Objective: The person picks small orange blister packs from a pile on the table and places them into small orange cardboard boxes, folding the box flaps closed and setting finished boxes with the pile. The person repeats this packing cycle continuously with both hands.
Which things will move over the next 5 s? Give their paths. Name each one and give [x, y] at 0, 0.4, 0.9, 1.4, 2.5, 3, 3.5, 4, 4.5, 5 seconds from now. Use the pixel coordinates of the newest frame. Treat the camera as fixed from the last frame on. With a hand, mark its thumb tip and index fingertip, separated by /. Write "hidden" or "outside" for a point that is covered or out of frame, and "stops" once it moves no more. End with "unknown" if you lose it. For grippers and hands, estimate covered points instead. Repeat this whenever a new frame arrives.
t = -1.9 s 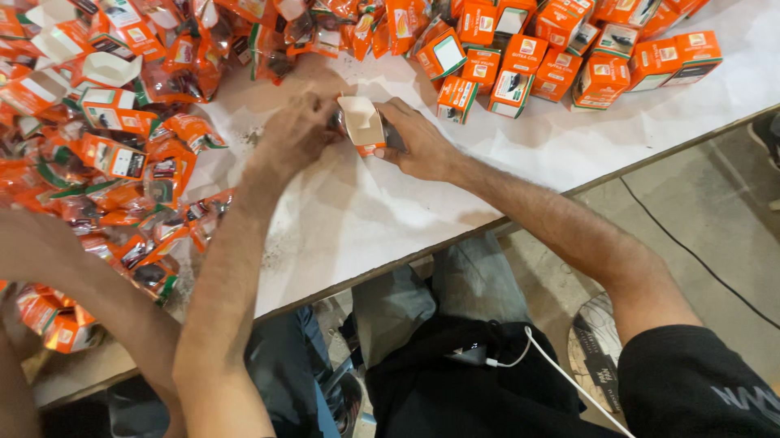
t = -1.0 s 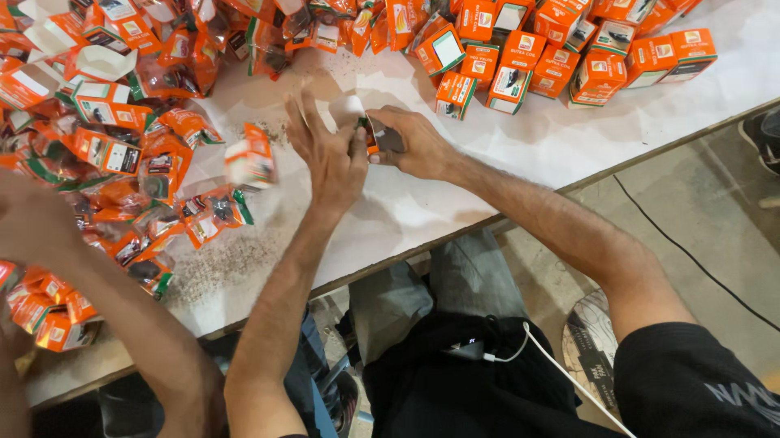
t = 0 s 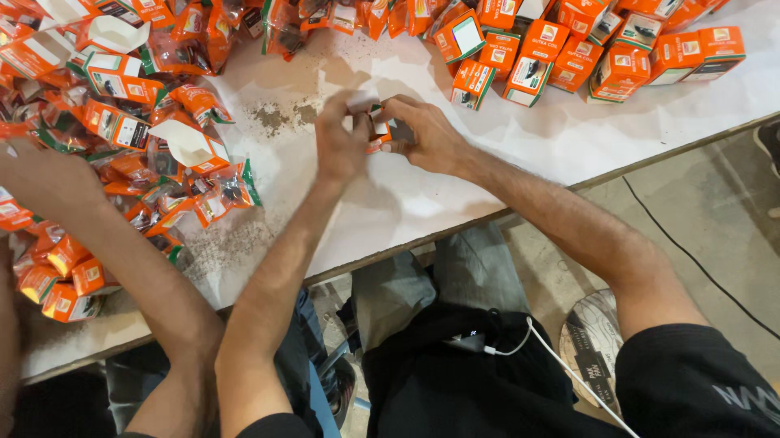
small orange cardboard box: [379, 130] [378, 127] [378, 109] hidden hidden hidden hidden hidden hidden hidden
small orange cardboard box: [193, 146] [193, 146] [193, 146] [365, 125] [394, 126] [393, 119] [382, 124] [374, 125] [374, 130] [381, 124]
orange and green plastic pack: [282, 28] [282, 28] [282, 28] [282, 28] [375, 113] [382, 113] hidden hidden hidden hidden
left hand: [365, 114]/[371, 104] [377, 137]/[373, 120] [338, 147]/[327, 124] [356, 138]/[351, 122] [376, 125]/[364, 115] [380, 108]/[372, 98] [375, 120]/[371, 101] [374, 119]/[367, 108] [368, 116]/[365, 106] [373, 135]/[372, 122]
right hand: [381, 151]/[380, 121] [380, 149]/[390, 106] [385, 122]/[386, 72] [369, 151]/[368, 91] [382, 152]/[378, 106] [382, 150]/[378, 102] [380, 152]/[374, 103] [382, 150]/[379, 109] [382, 148]/[378, 120] [378, 147]/[390, 106]

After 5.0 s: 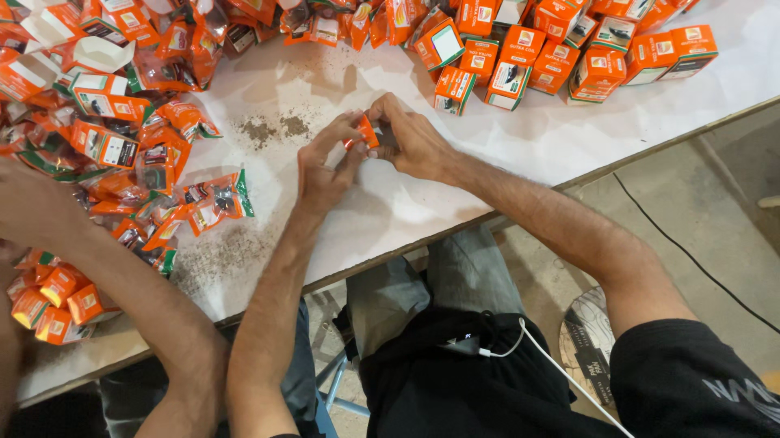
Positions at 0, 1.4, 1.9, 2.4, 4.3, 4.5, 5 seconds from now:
small orange cardboard box: hidden hidden hidden hidden [381, 150] [379, 133] [390, 151]

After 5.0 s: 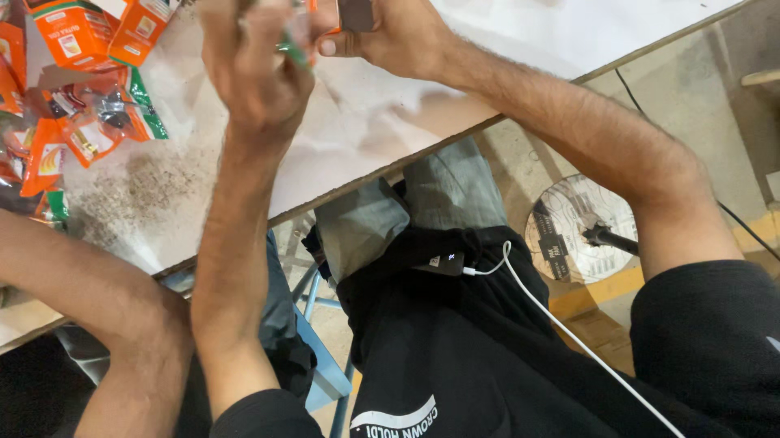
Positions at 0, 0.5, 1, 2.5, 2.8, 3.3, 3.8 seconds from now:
small orange cardboard box: [342, 17] outside outside [321, 5] outside outside outside
orange and green plastic pack: [296, 36] outside outside hidden hidden hidden hidden
left hand: [298, 20]/outside [327, 19]/outside outside [334, 42]/[322, 27] outside outside outside
right hand: [331, 48]/[344, 13] [317, 47]/outside [322, 52]/outside [332, 44]/outside outside outside [326, 31]/outside

